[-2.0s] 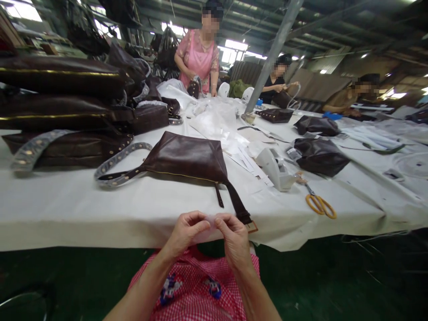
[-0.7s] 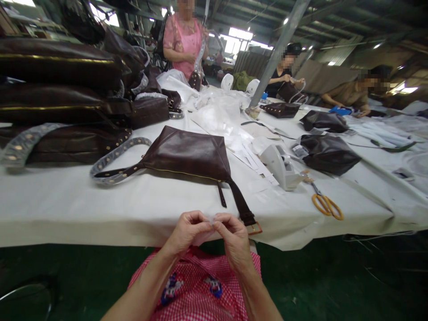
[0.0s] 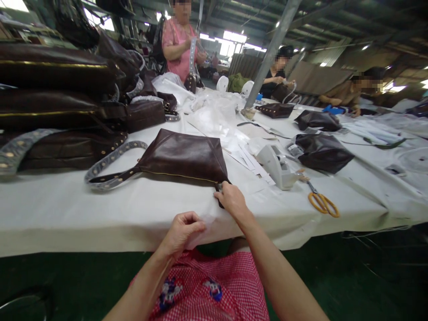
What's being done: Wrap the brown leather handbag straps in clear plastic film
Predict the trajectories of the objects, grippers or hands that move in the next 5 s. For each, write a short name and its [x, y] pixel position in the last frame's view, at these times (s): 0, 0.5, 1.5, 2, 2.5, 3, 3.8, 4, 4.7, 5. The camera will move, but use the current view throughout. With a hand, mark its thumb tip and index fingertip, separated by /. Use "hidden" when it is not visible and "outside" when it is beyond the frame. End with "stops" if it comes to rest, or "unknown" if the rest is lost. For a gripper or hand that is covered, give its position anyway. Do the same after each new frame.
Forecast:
brown leather handbag: [183, 157] [188, 157] [194, 157] [196, 157] stops
small clear plastic sleeve: [204, 231] [201, 227] [205, 227] [207, 223] [209, 218] [207, 208] [211, 204] stops
left hand: [206, 226]/[199, 228] [208, 222]/[197, 227] [213, 215]/[203, 221] [212, 210]/[207, 215] [216, 202]/[211, 206] [213, 193]/[210, 196] [220, 189]/[213, 192] [218, 187]/[211, 190] [213, 184]/[209, 187] [221, 189]/[214, 191]
right hand: [217, 194]/[218, 193] [209, 189]/[215, 194] [209, 191]/[216, 196] [210, 191]/[216, 196] [209, 191]/[217, 196] [224, 188]/[215, 181] [221, 186]/[219, 186] [220, 185]/[217, 186] [216, 187]/[216, 188] [216, 185]/[217, 185]

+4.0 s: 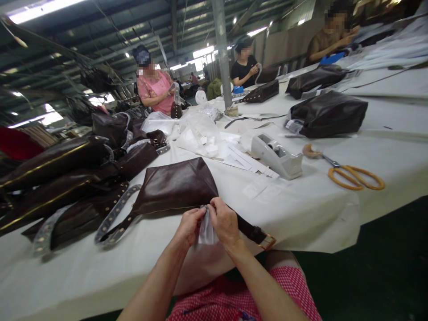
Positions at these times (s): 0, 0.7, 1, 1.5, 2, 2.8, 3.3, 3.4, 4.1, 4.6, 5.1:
left hand: [209, 208]/[205, 213] [205, 205]/[201, 210] [210, 210]/[206, 213] [209, 206]/[204, 211] [208, 210]/[207, 217] [209, 211]/[207, 216] [209, 211]/[206, 214] [209, 211]/[205, 214] [207, 212]/[206, 215] [205, 210]/[208, 214] [205, 214]/[205, 204]
right hand: [211, 204]/[210, 206] [209, 208]/[210, 208] [208, 206]/[211, 205] [214, 205]/[213, 206] [211, 205]/[212, 206] [218, 196]/[217, 188] [217, 199]/[214, 188] [217, 200]/[212, 195] [208, 208]/[209, 210] [208, 211]/[209, 213] [208, 210]/[204, 207]

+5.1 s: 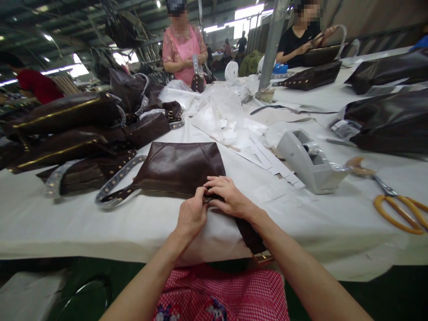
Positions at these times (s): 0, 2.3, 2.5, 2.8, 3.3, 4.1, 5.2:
brown leather handbag: [181, 169] [168, 168] [177, 167] [172, 170] stops
left hand: [205, 203]/[208, 194] [210, 201]/[209, 211] [207, 203]/[208, 209] [205, 205]/[205, 208] [205, 207]/[207, 211] [206, 204]/[206, 209] [204, 206]/[201, 198]

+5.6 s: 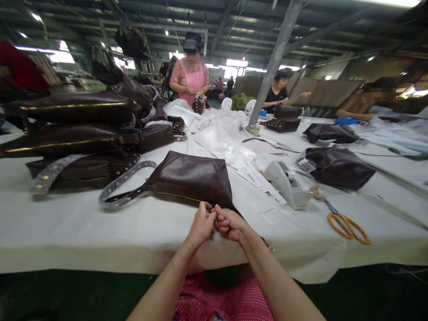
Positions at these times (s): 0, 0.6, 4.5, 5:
small clear plastic sleeve: [218, 221] [219, 234] stops
left hand: [217, 211]/[212, 209] [165, 244]/[165, 247] [244, 165]/[245, 162] [260, 152]/[258, 154]
right hand: [214, 203]/[215, 210] [248, 221]/[246, 219] unknown

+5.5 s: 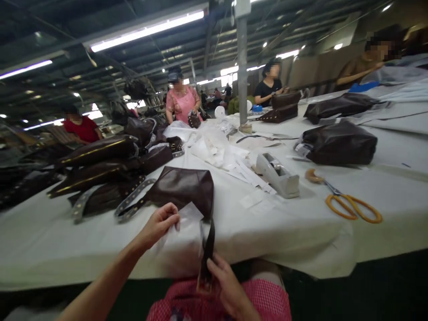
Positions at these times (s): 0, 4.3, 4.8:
small curved tan tool: [313, 177] [142, 232] [118, 229]
left hand: [184, 216]/[178, 219] [142, 238]/[146, 234] [122, 234]/[120, 233]

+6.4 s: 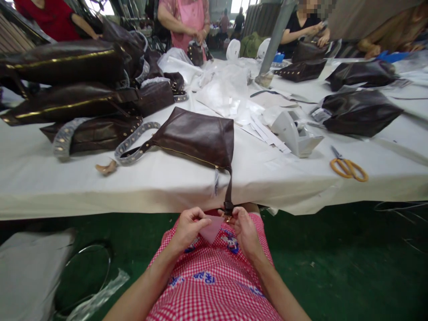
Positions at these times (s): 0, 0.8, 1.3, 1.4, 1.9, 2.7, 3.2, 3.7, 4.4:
small clear plastic sleeve: [211, 228] [213, 230] [213, 227] [214, 227] [215, 225] [212, 222] [199, 228] [203, 235] [219, 238]
left hand: [210, 221]/[204, 225] [211, 220]/[214, 225] [97, 162]/[90, 162] [105, 164]/[95, 163] [101, 160]/[94, 158] [207, 218]/[210, 220] [194, 227]/[191, 231] [201, 234]/[196, 236] [214, 234]/[214, 242]
right hand: [239, 210]/[232, 215] [219, 220]/[218, 221] [219, 218]/[219, 221] [218, 217]/[218, 220] [219, 216]/[218, 219] [214, 214]/[214, 218] [223, 205]/[220, 207] [211, 216]/[216, 207] [215, 208]/[212, 214]

